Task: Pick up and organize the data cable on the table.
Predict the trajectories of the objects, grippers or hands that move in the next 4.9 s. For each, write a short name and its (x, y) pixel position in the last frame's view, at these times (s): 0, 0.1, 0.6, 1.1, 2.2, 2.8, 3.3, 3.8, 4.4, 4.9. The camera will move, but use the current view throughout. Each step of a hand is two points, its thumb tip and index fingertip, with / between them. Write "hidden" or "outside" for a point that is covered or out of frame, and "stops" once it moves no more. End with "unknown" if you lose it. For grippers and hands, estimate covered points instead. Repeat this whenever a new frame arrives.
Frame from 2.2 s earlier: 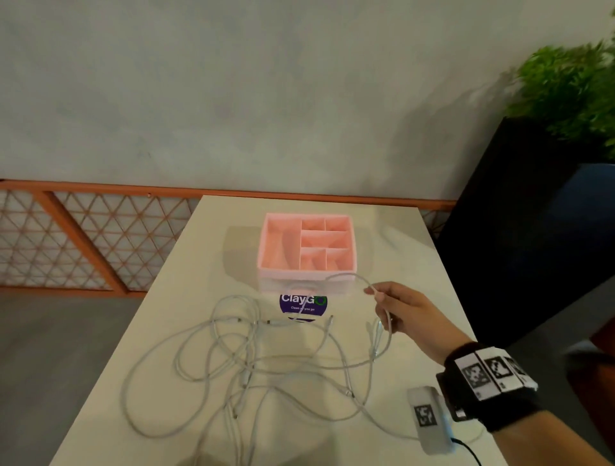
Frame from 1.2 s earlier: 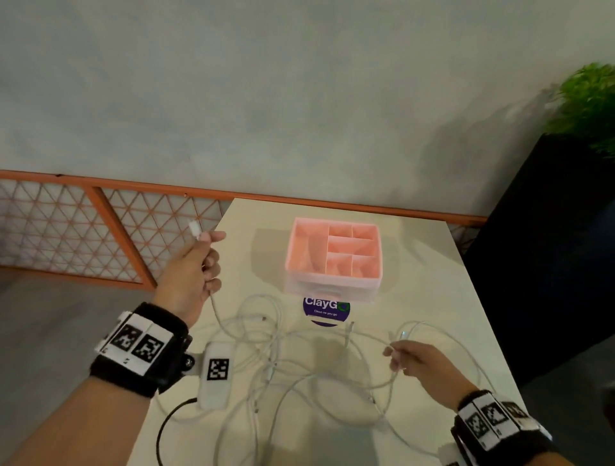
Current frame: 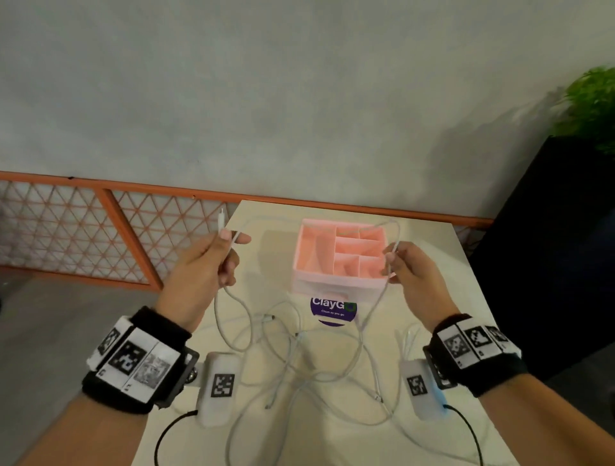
bunch of white data cables: (303, 356) (311, 356) (321, 364) (326, 357) (365, 341) (335, 355) (360, 353) (338, 355) (328, 373) (310, 380)
left hand: (225, 227)/(250, 237) (220, 229)/(246, 227) (258, 247)/(277, 261) (271, 257)/(291, 268) (345, 258)/(365, 258) (220, 179)/(235, 186) (368, 292)/(364, 274) (284, 213)/(285, 230) (272, 219)/(281, 223) (272, 236)/(288, 255)
right hand: (389, 254)/(385, 257) (408, 274)/(401, 276) (439, 391)/(431, 378) (430, 372)/(420, 360) (352, 268)/(380, 254) (438, 351)/(435, 365) (382, 286)/(382, 306) (436, 328)/(429, 342) (465, 430)/(485, 420) (370, 361)/(367, 346)

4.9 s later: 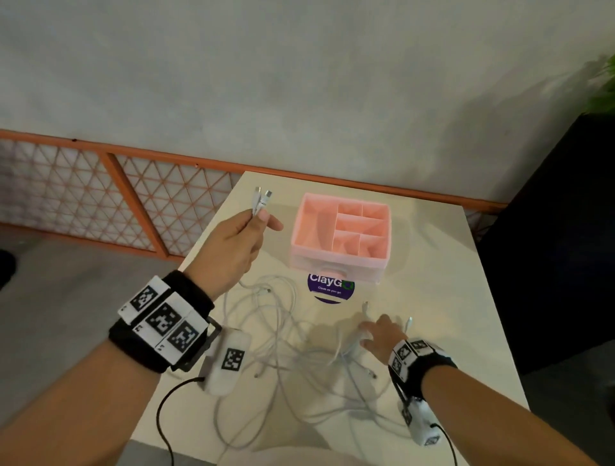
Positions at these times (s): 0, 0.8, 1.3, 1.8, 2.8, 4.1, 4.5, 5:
bunch of white data cables: (293, 356) (291, 345) (319, 328) (292, 320) (290, 322) (312, 348) (316, 328) (322, 311)
left hand: (262, 206)/(278, 227) (252, 229)/(276, 253) (308, 219)/(334, 228) (200, 156)/(220, 177) (202, 160)/(201, 175) (277, 226)/(285, 241) (275, 213)/(287, 228) (291, 197)/(299, 216)
right hand: (362, 340)/(361, 325) (375, 309)/(368, 310) (314, 270)/(322, 262) (349, 307)/(347, 317) (397, 276)/(395, 288) (393, 354)/(399, 354) (401, 272)/(395, 270) (403, 201)/(399, 191)

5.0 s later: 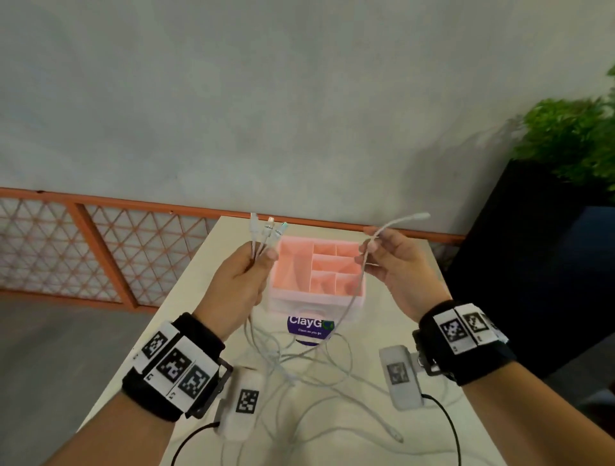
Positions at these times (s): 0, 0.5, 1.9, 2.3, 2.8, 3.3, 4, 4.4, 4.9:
bunch of white data cables: (303, 356) (297, 341) (315, 356) (274, 347) (280, 347) (265, 346) (292, 308) (301, 312) (308, 347)
left hand: (267, 246)/(276, 263) (281, 248)/(302, 258) (313, 269)/(290, 288) (212, 208)/(215, 231) (238, 236)/(236, 230) (244, 230)/(259, 250) (181, 198)/(196, 220) (140, 192)/(159, 212) (202, 239)/(202, 258)
right hand: (370, 244)/(365, 235) (291, 287)/(297, 283) (318, 255)/(312, 253) (386, 335)/(384, 346) (442, 307)/(432, 303) (255, 376)/(249, 308) (388, 254)/(378, 255) (417, 337)/(423, 341) (435, 355)/(429, 336)

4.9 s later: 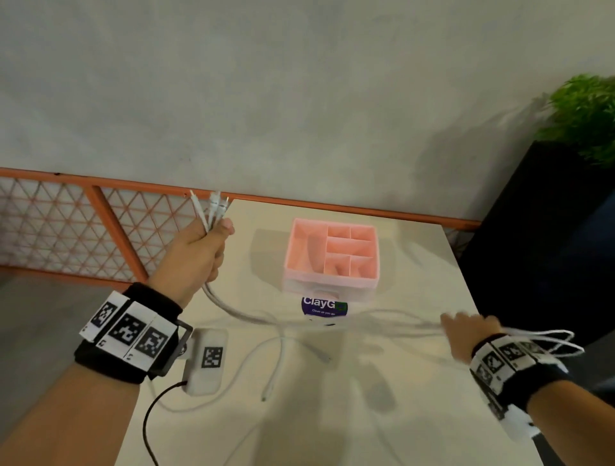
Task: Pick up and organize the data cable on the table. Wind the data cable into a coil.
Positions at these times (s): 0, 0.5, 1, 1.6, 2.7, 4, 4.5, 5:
bunch of white data cables: (327, 325) (297, 378) (285, 377) (291, 369) (315, 318) (350, 309) (349, 331) (320, 283)
left hand: (225, 217)/(226, 235) (238, 263)/(244, 285) (219, 283)/(228, 298) (254, 265)/(265, 280) (224, 182)/(243, 202) (216, 177)/(233, 201) (256, 184)/(269, 206) (243, 183)/(258, 204)
right hand: (450, 336)/(444, 318) (328, 359)/(319, 349) (337, 342)/(328, 340) (338, 275)/(336, 271) (354, 335)/(372, 336) (505, 286)/(487, 265) (446, 326)/(436, 301) (313, 290)/(324, 303)

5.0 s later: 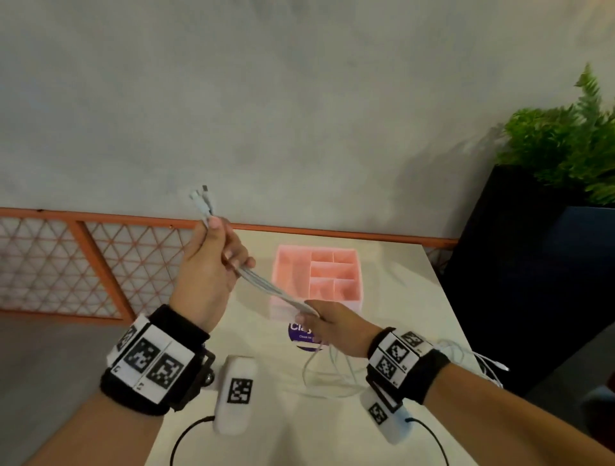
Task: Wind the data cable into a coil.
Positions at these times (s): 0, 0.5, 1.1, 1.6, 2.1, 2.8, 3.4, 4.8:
bunch of white data cables: (298, 307) (313, 276) (315, 249) (298, 266) (289, 266) (281, 276) (284, 278) (244, 288)
left hand: (221, 217)/(236, 236) (230, 280)/(240, 287) (283, 257)/(289, 273) (329, 239)/(301, 241) (310, 241)/(292, 241) (306, 249)/(287, 238) (271, 230)/(294, 242) (220, 195)/(216, 223)
right hand: (294, 315)/(304, 327) (334, 263)/(353, 286) (345, 272)/(361, 288) (307, 274)/(305, 292) (285, 304)/(296, 295) (285, 320)/(304, 336) (285, 330)/(300, 343) (351, 367)/(361, 376)

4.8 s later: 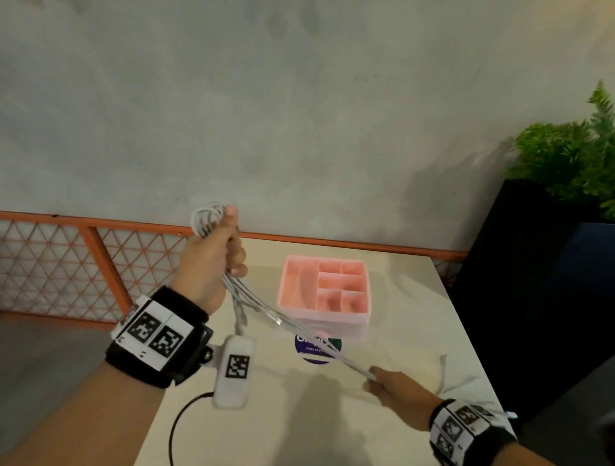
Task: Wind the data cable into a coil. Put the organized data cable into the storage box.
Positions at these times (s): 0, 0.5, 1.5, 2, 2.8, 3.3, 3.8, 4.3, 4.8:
bunch of white data cables: (255, 300) (323, 331) (311, 310) (317, 318) (299, 299) (288, 303) (317, 332) (314, 327) (304, 338)
left hand: (235, 208)/(230, 236) (336, 268)/(329, 292) (314, 258)/(305, 275) (340, 264)/(343, 283) (294, 235)/(295, 252) (282, 244)/(285, 260) (325, 265)/(347, 286) (339, 291)/(339, 287) (322, 295)/(315, 303)
right hand: (360, 383)/(370, 393) (322, 286)/(325, 291) (347, 260)/(351, 282) (327, 279)/(328, 284) (321, 307)/(329, 328) (347, 371)/(350, 367) (322, 349)/(323, 310) (308, 336)/(328, 260) (300, 376)/(302, 372)

